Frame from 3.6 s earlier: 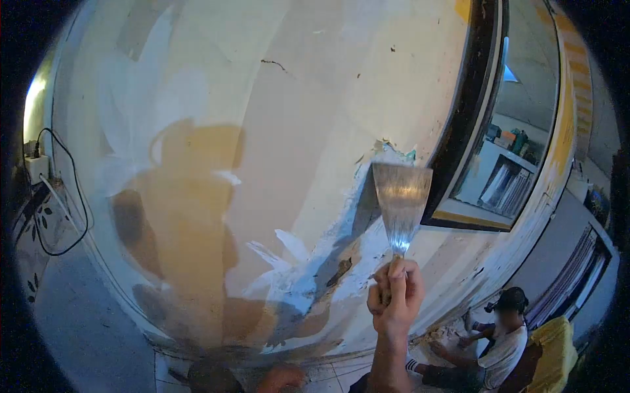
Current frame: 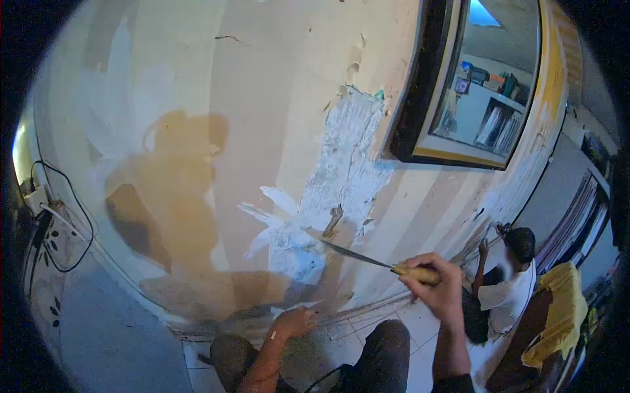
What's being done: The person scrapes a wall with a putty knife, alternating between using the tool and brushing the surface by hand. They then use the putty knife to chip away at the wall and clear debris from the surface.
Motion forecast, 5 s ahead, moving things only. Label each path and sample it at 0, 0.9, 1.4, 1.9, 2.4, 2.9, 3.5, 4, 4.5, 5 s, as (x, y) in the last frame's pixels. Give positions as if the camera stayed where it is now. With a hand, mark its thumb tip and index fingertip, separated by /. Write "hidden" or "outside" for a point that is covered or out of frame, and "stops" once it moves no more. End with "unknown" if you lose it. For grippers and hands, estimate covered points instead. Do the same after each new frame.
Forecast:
metal putty knife with wooden handle: (376, 262) (437, 73) (422, 70) (440, 63) (439, 64) (430, 67) (427, 71) (426, 75) (381, 278) (313, 329)
right hand: (404, 277)/(415, 262) outside/(495, 32) outside/(482, 44) (489, 3)/(494, 47) (480, 2)/(485, 47) outside/(473, 34) (473, 2)/(481, 44) (474, 10)/(477, 47) (364, 297)/(382, 291) (311, 338)/(309, 335)

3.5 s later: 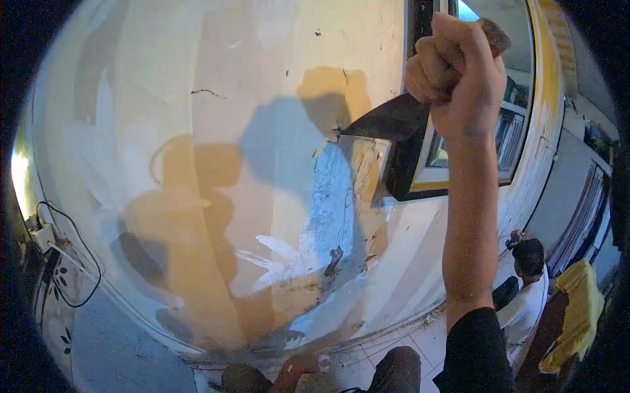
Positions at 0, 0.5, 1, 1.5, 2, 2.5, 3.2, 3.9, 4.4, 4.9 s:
metal putty knife with wooden handle: (411, 111) (411, 117) (374, 326) (321, 361) (331, 358) (339, 346) (328, 342) (333, 336) stops
right hand: (458, 16)/(472, 68) (461, 26)/(467, 73) (356, 347)/(375, 338) (319, 370)/(317, 366) (330, 366)/(324, 359) (335, 355)/(335, 348) (331, 346)/(334, 341) (335, 339)/(341, 339) stops

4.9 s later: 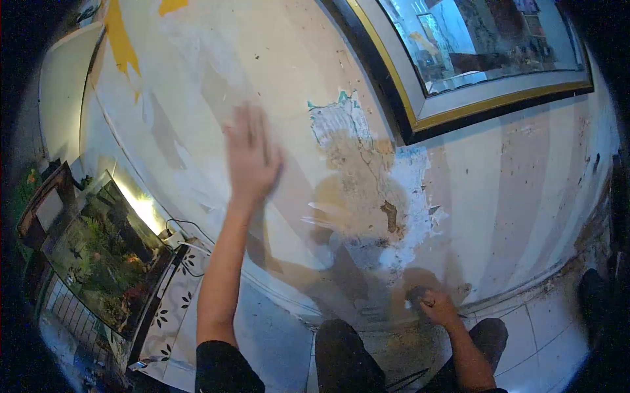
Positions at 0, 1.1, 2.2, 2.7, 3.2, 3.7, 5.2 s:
metal putty knife with wooden handle: (418, 297) (415, 298) (405, 315) (374, 255) (377, 248) (378, 251) (379, 235)
left hand: (284, 152)/(272, 116) (337, 302)/(352, 298) (379, 292)/(396, 286) (354, 232)/(371, 242) (353, 227)/(370, 237) (354, 227)/(370, 239) (351, 213)/(368, 228)
right hand: (420, 301)/(428, 301) (414, 304)/(421, 298) (410, 334)/(422, 316) (378, 288)/(381, 285) (383, 282)/(385, 283) (383, 281)/(384, 282) (383, 267)/(383, 268)

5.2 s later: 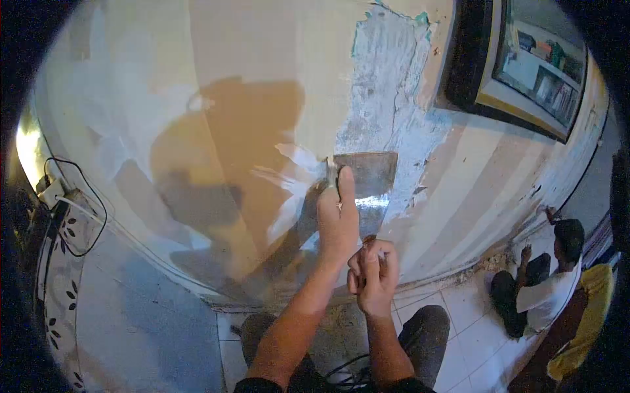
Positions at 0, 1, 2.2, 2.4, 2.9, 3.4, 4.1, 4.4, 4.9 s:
metal putty knife with wooden handle: (370, 210) (369, 209) (373, 207) (376, 200) (375, 196) (380, 188) (385, 190) (385, 189) (383, 201)
left hand: (343, 174)/(351, 198) (347, 157)/(347, 177) (348, 162)/(365, 178) (346, 153)/(360, 173) (346, 146)/(361, 172) (350, 139)/(359, 162) (357, 137)/(369, 167) (356, 134)/(370, 164) (359, 152)/(371, 170)
right hand: (368, 253)/(365, 255) (367, 248)/(362, 247) (374, 244)/(365, 248) (378, 240)/(366, 244) (374, 238)/(364, 245) (377, 235)/(367, 241) (390, 234)/(377, 236) (385, 232)/(375, 237) (385, 236)/(375, 243)

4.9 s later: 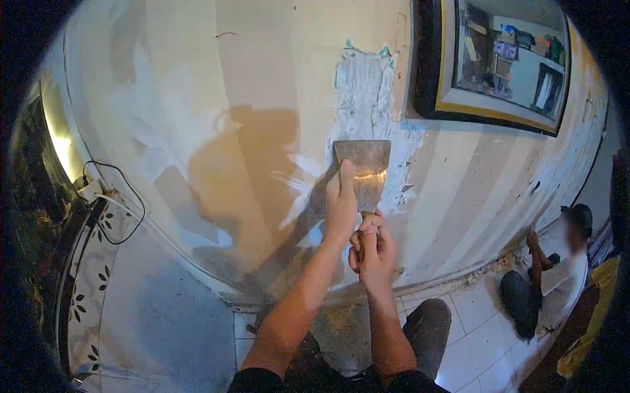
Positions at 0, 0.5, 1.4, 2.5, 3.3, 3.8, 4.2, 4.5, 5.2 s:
metal putty knife with wooden handle: (367, 194) (364, 184) (369, 197) (361, 149) (366, 137) (365, 131) (369, 126) (364, 134) (366, 117)
left hand: (346, 157)/(360, 171) (341, 147)/(360, 162) (347, 176)/(349, 187) (366, 199)/(368, 191) (373, 195)/(373, 186) (371, 188)/(373, 179) (377, 188)/(379, 178) (376, 184)/(375, 175) (378, 169)/(381, 158)
right hand: (369, 220)/(362, 226) (367, 217)/(358, 221) (374, 229)/(368, 233) (365, 218)/(359, 224) (369, 214)/(364, 220) (366, 208)/(362, 214) (373, 204)/(369, 210) (370, 207)/(366, 212) (373, 187)/(367, 194)

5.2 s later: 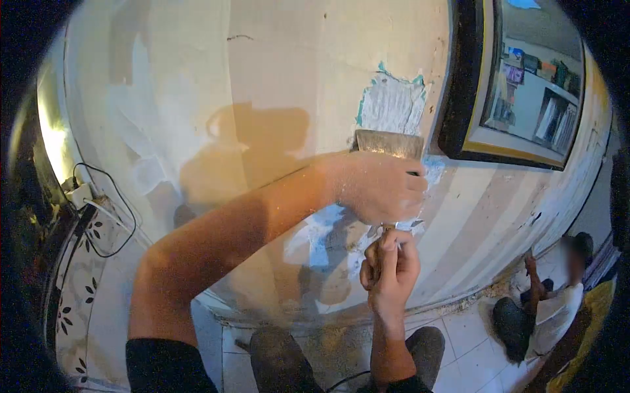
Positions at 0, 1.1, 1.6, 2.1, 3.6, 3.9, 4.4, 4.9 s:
metal putty knife with wooden handle: (390, 151) (404, 108) (388, 167) (381, 175) (382, 146) (376, 181) (376, 171) (376, 180)
left hand: (397, 209)/(401, 197) (407, 180)/(412, 168) (391, 230)/(396, 218) (383, 231)/(387, 220) (378, 215)/(384, 202) (377, 240)/(381, 229) (376, 233)/(382, 222) (378, 233)/(381, 222)
right hand: (392, 230)/(385, 236) (408, 204)/(397, 208) (390, 251)/(382, 255) (377, 254)/(369, 258) (375, 235)/(368, 240) (371, 260)/(364, 264) (375, 254)/(370, 258) (371, 254)/(365, 259)

